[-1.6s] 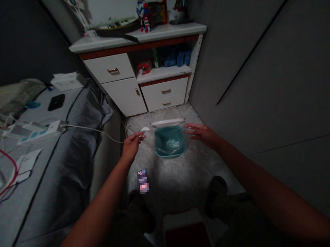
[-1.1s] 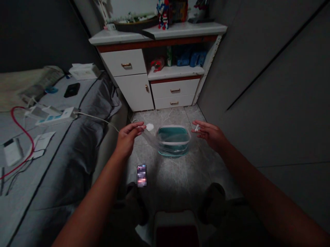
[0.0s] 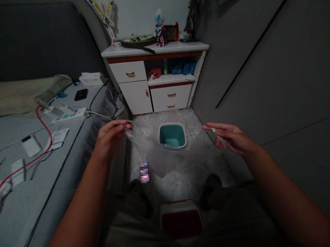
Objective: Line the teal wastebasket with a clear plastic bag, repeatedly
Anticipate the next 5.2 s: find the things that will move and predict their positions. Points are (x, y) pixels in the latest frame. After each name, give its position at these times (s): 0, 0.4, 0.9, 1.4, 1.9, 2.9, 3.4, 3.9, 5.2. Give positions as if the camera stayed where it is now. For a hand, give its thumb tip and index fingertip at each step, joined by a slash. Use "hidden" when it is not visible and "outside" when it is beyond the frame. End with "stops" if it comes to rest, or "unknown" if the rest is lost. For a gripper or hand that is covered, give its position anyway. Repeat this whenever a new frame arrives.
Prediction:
clear plastic bag: (169, 154) (172, 162) (171, 158) (172, 156) (174, 152) (174, 130) (167, 161) (164, 162) (166, 157)
white hinged wastebasket rim: (172, 136) (172, 136) (172, 136) (172, 136) (172, 136) (172, 136) (172, 136) (173, 135) (170, 111)
left hand: (125, 126)/(125, 123) (146, 135)/(146, 136) (149, 141)/(149, 139) (153, 135)/(151, 137) (151, 116)/(147, 126) (162, 98)/(157, 105) (153, 136)/(152, 137) (153, 139)/(153, 140) (156, 140)/(155, 144)
right hand: (214, 132)/(206, 125) (194, 145)/(190, 137) (189, 147)/(187, 138) (191, 136)/(191, 137) (197, 123)/(202, 130) (187, 99)/(192, 107) (180, 147)/(177, 146) (178, 150)/(176, 148) (178, 103)/(180, 103)

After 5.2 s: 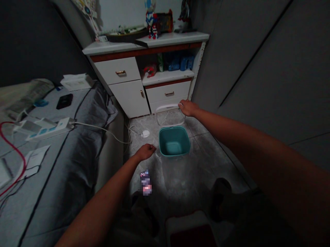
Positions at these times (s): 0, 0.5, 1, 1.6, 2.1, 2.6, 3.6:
clear plastic bag: (169, 168) (171, 169) (174, 166) (178, 175) (183, 170) (191, 161) (196, 156)
left hand: (156, 149)/(155, 152) (156, 150)/(155, 153) (155, 146)/(154, 148) (147, 152)/(146, 145) unknown
right hand: (178, 104)/(180, 104) (183, 108)/(184, 98) (187, 143)/(193, 147) (208, 146)/(206, 150) unknown

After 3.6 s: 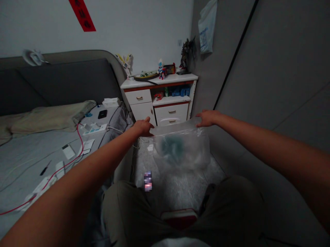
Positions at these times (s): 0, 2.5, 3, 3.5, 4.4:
clear plastic bag: (180, 148) (170, 139) hidden hidden (172, 146)
left hand: (154, 137)/(154, 128) (156, 139)/(164, 132) (157, 140)/(163, 136) (159, 143)/(161, 139) (163, 153)/(164, 153)

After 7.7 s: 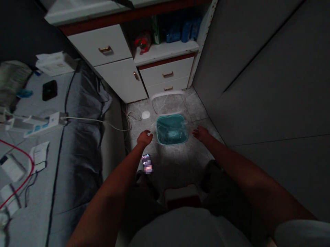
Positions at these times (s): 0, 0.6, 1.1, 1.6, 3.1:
left hand: (151, 134)/(150, 132) (169, 147)/(169, 142) (169, 146)/(170, 146) (167, 148)/(170, 148) (157, 116)/(157, 119)
right hand: (198, 128)/(196, 128) (179, 139)/(180, 142) (172, 139)/(170, 138) unknown

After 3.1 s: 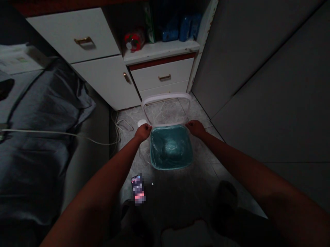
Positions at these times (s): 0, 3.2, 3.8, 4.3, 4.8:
left hand: (151, 126)/(150, 130) (170, 171)/(168, 171) (150, 132)/(149, 130) (148, 132)/(149, 134) (145, 129)/(146, 130)

